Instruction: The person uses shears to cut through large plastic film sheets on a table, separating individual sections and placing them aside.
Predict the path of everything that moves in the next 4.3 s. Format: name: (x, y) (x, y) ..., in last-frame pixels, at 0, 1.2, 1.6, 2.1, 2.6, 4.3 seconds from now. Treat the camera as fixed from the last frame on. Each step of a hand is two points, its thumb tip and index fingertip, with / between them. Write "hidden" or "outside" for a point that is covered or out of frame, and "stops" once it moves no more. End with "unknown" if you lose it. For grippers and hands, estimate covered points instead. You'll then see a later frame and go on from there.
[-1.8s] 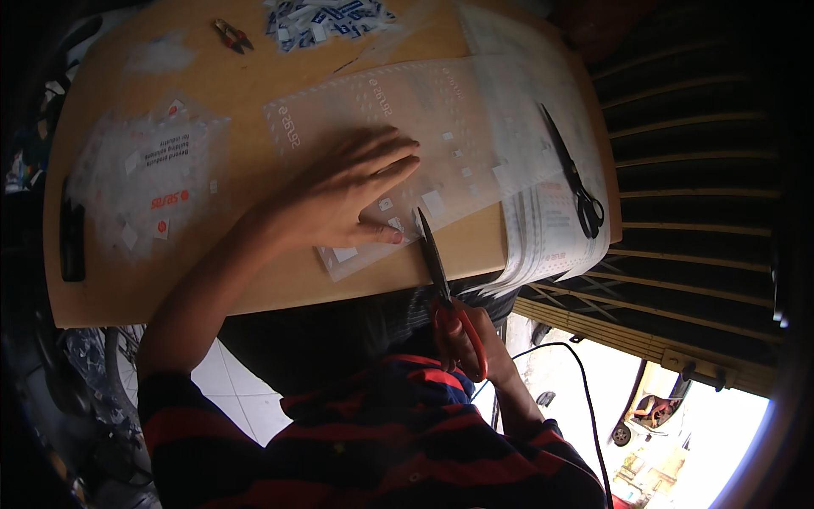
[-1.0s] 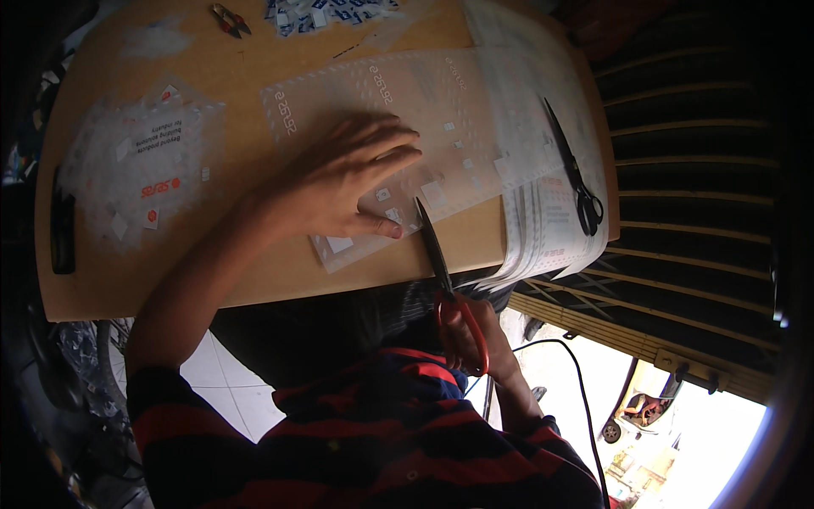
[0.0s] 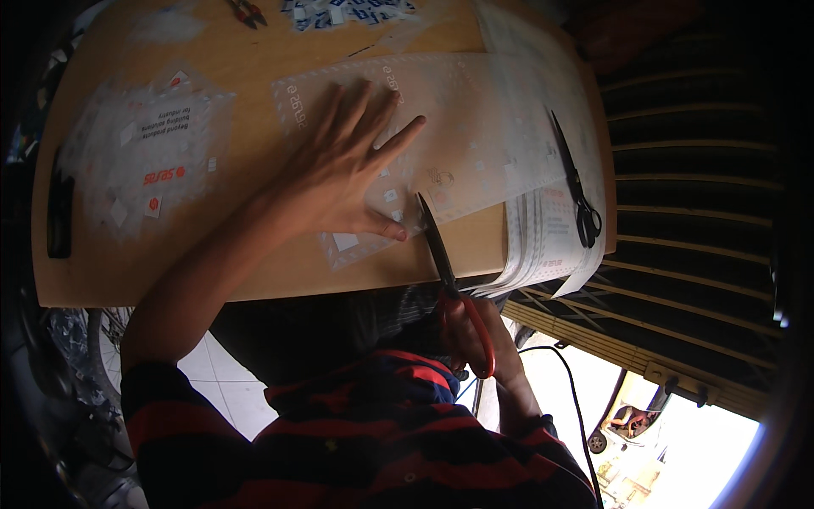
red-handled shears: (452, 288) (451, 275) (452, 266) (450, 253) (448, 247) (430, 188)
left hand: (392, 235)/(420, 116) (397, 231)/(425, 114) (398, 230)/(426, 112) (377, 202)/(363, 83) (374, 204)/(357, 82) unknown
right hand: (455, 303)/(445, 327) (455, 266)/(451, 317) (447, 262)/(454, 312) (448, 244)/(456, 311) (450, 236)/(458, 310) (419, 161)/(450, 257)

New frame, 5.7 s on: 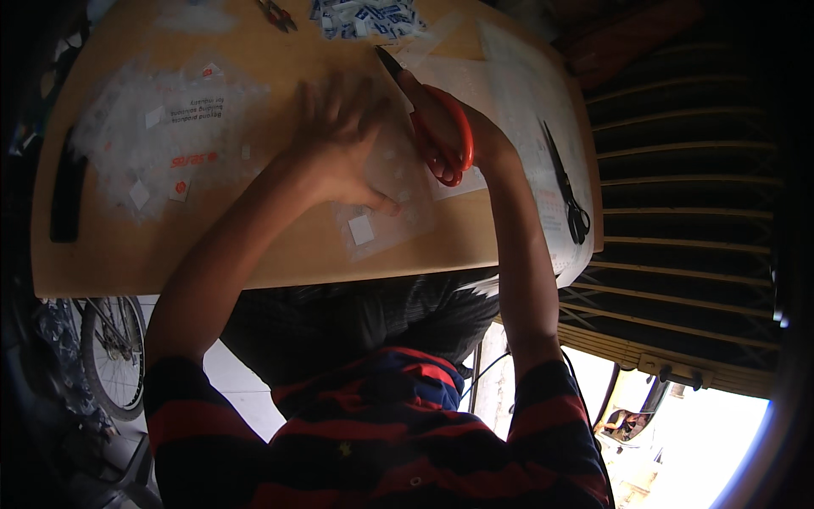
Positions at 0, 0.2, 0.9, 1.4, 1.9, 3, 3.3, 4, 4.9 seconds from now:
red-handled shears: (418, 104) (436, 114) (453, 342) (432, 342) (435, 329) (435, 319) (432, 313) (421, 292) (398, 268)
cut printed film piece: (375, 210) (333, 227) (320, 210) (320, 249) (331, 249) (332, 248) (333, 251) (348, 268) (359, 323)
square film piece with orange logo: hidden hidden hidden hidden hidden hidden hidden (424, 225) (427, 137)
left hand: (377, 209)/(382, 98) (344, 225)/(389, 146) (378, 248)/(392, 201) (362, 283)/(370, 273) (372, 286)/(390, 274) (377, 284)/(395, 274) (381, 287)/(396, 279) (398, 305)/(407, 292) (325, 321)/(321, 319)
right hand: (402, 77)/(428, 147) (434, 92)/(443, 166) (462, 355)/(447, 368) (437, 353)/(430, 368) (433, 335)/(433, 357) (426, 322)/(443, 352) (426, 315)/(443, 351) (426, 287)/(430, 347) (409, 258)/(399, 304)

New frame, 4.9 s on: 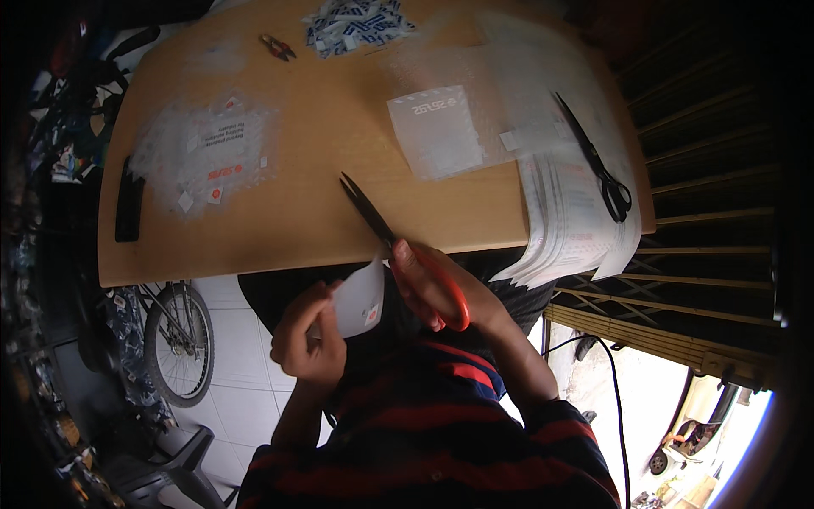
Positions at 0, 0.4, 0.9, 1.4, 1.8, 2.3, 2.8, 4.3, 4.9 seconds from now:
red-handled shears: (399, 249) (465, 265) (501, 302) (507, 298) (513, 287) (508, 282) (489, 266) (463, 219) (590, 174)
cut printed film piece: (357, 299) (320, 89) hidden hidden hidden hidden hidden hidden hidden
square film piece with orange logo: (435, 131) (435, 131) (430, 133) (436, 191) (432, 244) (344, 137) (271, 140) (221, 196) (227, 142)
left hand: (326, 297)/(320, 293) (350, 129)/(342, 124) (442, 171)/(465, 129) (441, 226)/(470, 174) (424, 261)/(466, 234) (333, 161)/(324, 146) (250, 158)/(249, 139) (209, 229)/(204, 197) (317, 156)/(306, 124)
right hand: (401, 237)/(408, 287) (479, 264)/(471, 319) (511, 302)/(498, 344) (521, 299)/(498, 337) (525, 291)/(503, 323) (517, 283)/(501, 321) (463, 288)/(459, 307) (423, 247)/(424, 265) (554, 174)/(549, 198)

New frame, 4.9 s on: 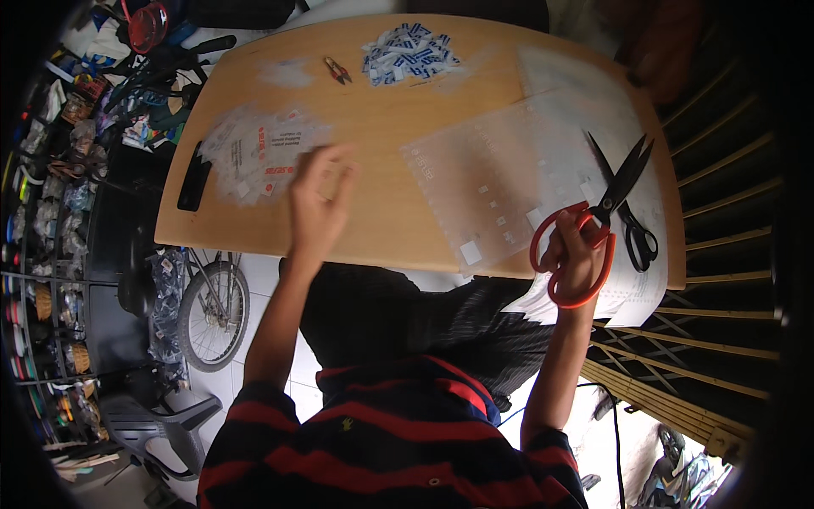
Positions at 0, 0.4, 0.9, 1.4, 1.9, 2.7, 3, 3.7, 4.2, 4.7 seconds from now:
red-handled shears: (600, 213) (529, 194) (547, 219) (522, 218) (522, 228) (489, 356) (482, 358) (493, 351) (488, 332) (478, 322)
long printed plastic film sheet: (509, 174) (509, 174) (509, 174) (485, 189) (484, 180) (458, 189) stops
left hand: (353, 171)/(346, 142) (483, 228)/(492, 215) (438, 219)/(452, 196) (417, 273)/(439, 266) (306, 66)/(306, 44) (411, 273)/(424, 259) (406, 273)/(414, 264) (400, 268)/(427, 253) stops
right hand: (564, 210)/(558, 234) (490, 214)/(504, 241) (515, 227)/(515, 256) (501, 223)/(500, 256) (506, 235)/(493, 252) (485, 356)/(475, 376) (481, 359)/(478, 386) (494, 350)/(489, 383) (489, 336)/(488, 369) (477, 326)/(479, 359)

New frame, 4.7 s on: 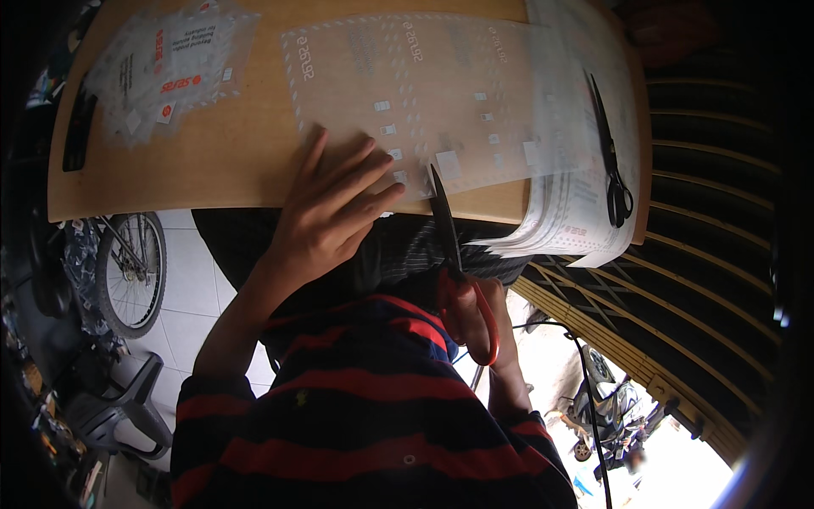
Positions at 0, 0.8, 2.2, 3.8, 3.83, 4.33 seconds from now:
red-handled shears: (457, 274) (452, 272) (452, 261) (449, 196) (449, 194) (444, 170)
left hand: (362, 206)/(398, 190) (371, 209)/(398, 189) (397, 200)/(421, 178) (410, 194)/(426, 180) stops
right hand: (464, 286)/(452, 311) (445, 286)/(450, 308) (444, 264)/(452, 295) (452, 187)/(456, 247) (453, 183)/(455, 247) (446, 154)/(453, 232)

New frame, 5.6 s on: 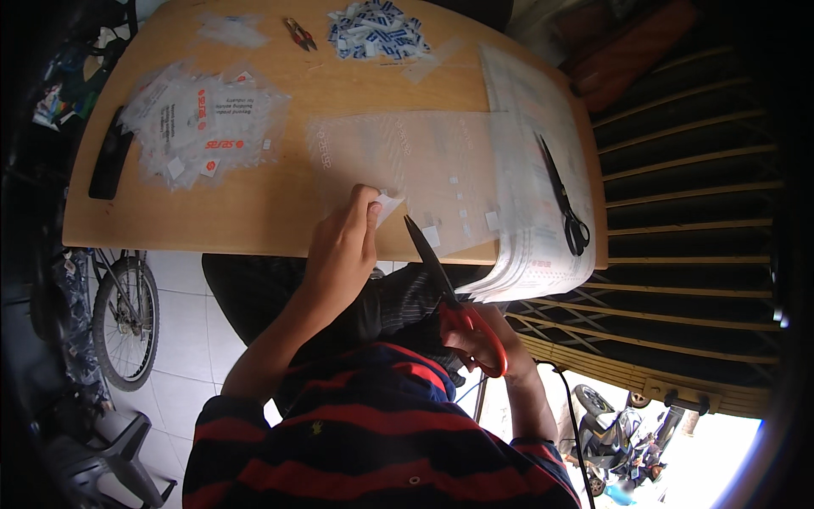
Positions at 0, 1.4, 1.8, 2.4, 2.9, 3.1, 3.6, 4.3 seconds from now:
red-handled shears: (453, 300) (376, 182) (479, 189) (442, 265) (428, 252) (428, 250) (433, 251) (434, 246)
long printed plastic film sheet: (426, 178) (413, 132) (427, 200) (433, 196) (424, 211) stops
left hand: (377, 208)/(373, 204) (378, 258)/(381, 235) (378, 249)/(387, 227) (359, 230)/(362, 217) (383, 251)/(380, 238) (385, 211)/(374, 184) (392, 210)/(367, 155) (397, 212)/(361, 156)
right hand: (453, 313)/(452, 343) (435, 150)/(370, 244) (490, 173)/(458, 223) (453, 250)/(442, 300) (432, 237)/(418, 289) (432, 239)/(412, 279) (430, 244)/(434, 293) (432, 228)/(439, 289)

